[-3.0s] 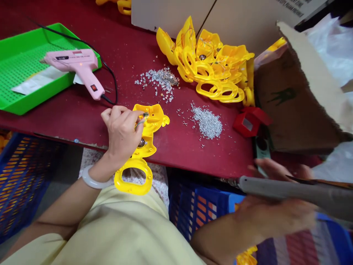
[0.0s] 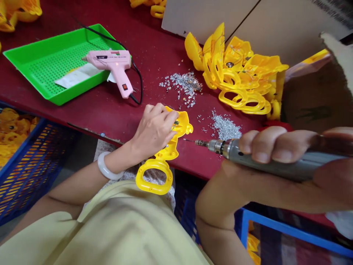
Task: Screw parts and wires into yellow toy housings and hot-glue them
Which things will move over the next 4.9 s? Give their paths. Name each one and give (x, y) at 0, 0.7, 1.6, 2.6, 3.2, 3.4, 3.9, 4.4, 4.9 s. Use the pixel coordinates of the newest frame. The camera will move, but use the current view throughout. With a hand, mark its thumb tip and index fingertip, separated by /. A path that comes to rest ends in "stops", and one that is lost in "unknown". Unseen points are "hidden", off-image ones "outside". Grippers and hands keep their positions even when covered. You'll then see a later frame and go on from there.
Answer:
yellow toy housing with loop handle: (165, 149) (166, 148) (165, 151) (165, 153) (166, 153) (168, 154) (164, 152) (180, 146) (179, 146)
grey electric screwdriver: (281, 160) (273, 126) (256, 118) (229, 113) (215, 107) (253, 140) (323, 200) (318, 193) (315, 214)
left hand: (175, 128)/(175, 120) (176, 123)/(173, 126) (173, 125)/(172, 125) (173, 128)/(174, 130) (179, 126)/(176, 130) (179, 126)/(177, 129) (174, 114)/(178, 109) (148, 128)/(147, 128) (162, 140)/(158, 141)
right hand: (351, 164)/(345, 137) (284, 105)/(291, 101) (272, 104)/(280, 101) (238, 107)/(230, 119) (214, 102)/(219, 103) unknown

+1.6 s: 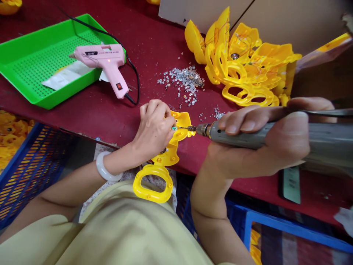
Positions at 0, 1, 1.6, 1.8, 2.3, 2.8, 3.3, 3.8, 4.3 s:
yellow toy housing with loop handle: (165, 155) (164, 157) (165, 157) (167, 158) (163, 157) (181, 150) stops
grey electric screwdriver: hidden hidden hidden hidden outside (349, 223) hidden hidden hidden
left hand: (172, 126)/(172, 126) (173, 130)/(174, 132) (179, 128)/(176, 132) (180, 128)/(177, 131) (173, 116)/(177, 110) (146, 131)/(145, 131) (161, 146)/(156, 146) (171, 154)/(172, 154) (178, 154)/(175, 154)
right hand: (295, 112)/(307, 109) (250, 115)/(239, 128) (220, 108)/(225, 108) unknown

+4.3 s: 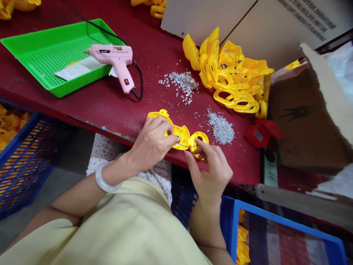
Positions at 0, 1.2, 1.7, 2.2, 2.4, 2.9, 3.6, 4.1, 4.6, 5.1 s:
left hand: (177, 141)/(175, 142) (169, 139)/(168, 142) (176, 131)/(173, 133) (175, 142)/(173, 141) (173, 139)/(173, 141) (170, 147)/(169, 143) (170, 147)/(166, 149) stops
right hand: (188, 153)/(193, 142) (174, 148)/(175, 150) (177, 155)/(178, 157) (179, 134)/(182, 140) (177, 137)/(180, 140) (195, 138)/(195, 142) (191, 138)/(191, 141) (188, 141)/(188, 134) (193, 147)/(187, 139) (194, 147)/(187, 140)

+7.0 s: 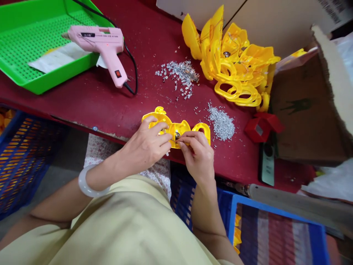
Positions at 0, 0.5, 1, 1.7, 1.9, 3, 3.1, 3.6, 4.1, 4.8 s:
yellow toy housing with loop handle: (176, 134) (176, 134) (174, 134) (170, 119) (148, 137) (94, 136) (76, 134) (24, 129) stops
pink hot glue gun: (103, 43) (103, 43) (103, 43) (103, 43) (103, 43) (103, 43) (103, 43) (102, 45) (120, 88) (117, 87)
left hand: (170, 145)/(167, 147) (168, 146)/(167, 147) (162, 113)/(166, 105) (167, 163)/(158, 149) (168, 148)/(166, 140) (125, 124)/(132, 123) (105, 119)/(114, 120) (46, 100)/(59, 105) (42, 98)/(54, 101) (40, 98)/(54, 102)
right hand: (181, 142)/(176, 142) (180, 142)/(178, 139) (188, 142)/(183, 138) (193, 149)/(189, 139) (185, 143)/(176, 134) (145, 91)/(148, 89) (122, 78)/(130, 75) (90, 68)/(94, 66) (110, 103)/(119, 112) (109, 105)/(125, 113)

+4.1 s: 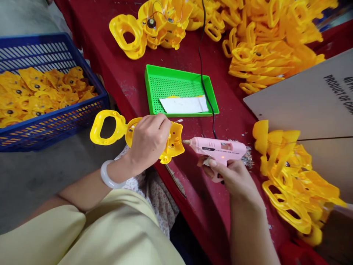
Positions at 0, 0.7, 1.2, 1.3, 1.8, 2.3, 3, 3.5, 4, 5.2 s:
yellow toy housing with loop handle: (138, 135) (137, 135) (137, 135) (137, 135) (137, 135) (137, 135) (136, 136) (141, 140) (152, 144) (154, 142)
pink hot glue gun: (219, 152) (220, 152) (219, 152) (219, 152) (219, 152) (220, 151) (216, 170) (216, 119) (219, 116) (219, 116)
left hand: (167, 126)/(167, 128) (167, 125)/(167, 129) (166, 126)/(167, 129) (166, 126)/(167, 129) (166, 126)/(167, 129) (166, 126)/(167, 128) (166, 126)/(166, 128) (175, 134)/(174, 137) (186, 147)/(186, 149) (190, 155)/(187, 159)
right hand: (207, 159)/(201, 163) (206, 160)/(205, 168) (205, 158)/(208, 168) (205, 159)/(208, 168) (205, 159)/(208, 169) (205, 159)/(211, 169) (206, 180)/(206, 184) (211, 118)/(202, 124) (215, 154)/(218, 146) (199, 165)/(195, 165)

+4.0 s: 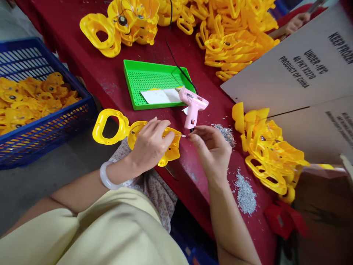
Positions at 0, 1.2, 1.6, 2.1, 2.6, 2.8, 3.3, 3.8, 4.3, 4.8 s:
yellow toy housing with loop handle: (138, 136) (140, 135) (140, 134) (140, 133) (141, 131) stops
left hand: (169, 134)/(170, 136) (174, 141)/(173, 145) (174, 141)/(172, 146) (177, 142)/(175, 145) (172, 150)/(171, 148) (172, 152)/(174, 147) (174, 157)/(174, 148) (172, 158)/(173, 151) (173, 157)/(175, 149) (161, 154)/(162, 125)
right hand: (194, 135)/(196, 129) (183, 149)/(181, 150) (182, 150)/(180, 151) (179, 149)/(177, 142) (179, 148)/(176, 139) (179, 148)/(177, 139) (179, 149)/(177, 140) (180, 148)/(176, 141) (180, 147)/(175, 139) (188, 150)/(183, 146)

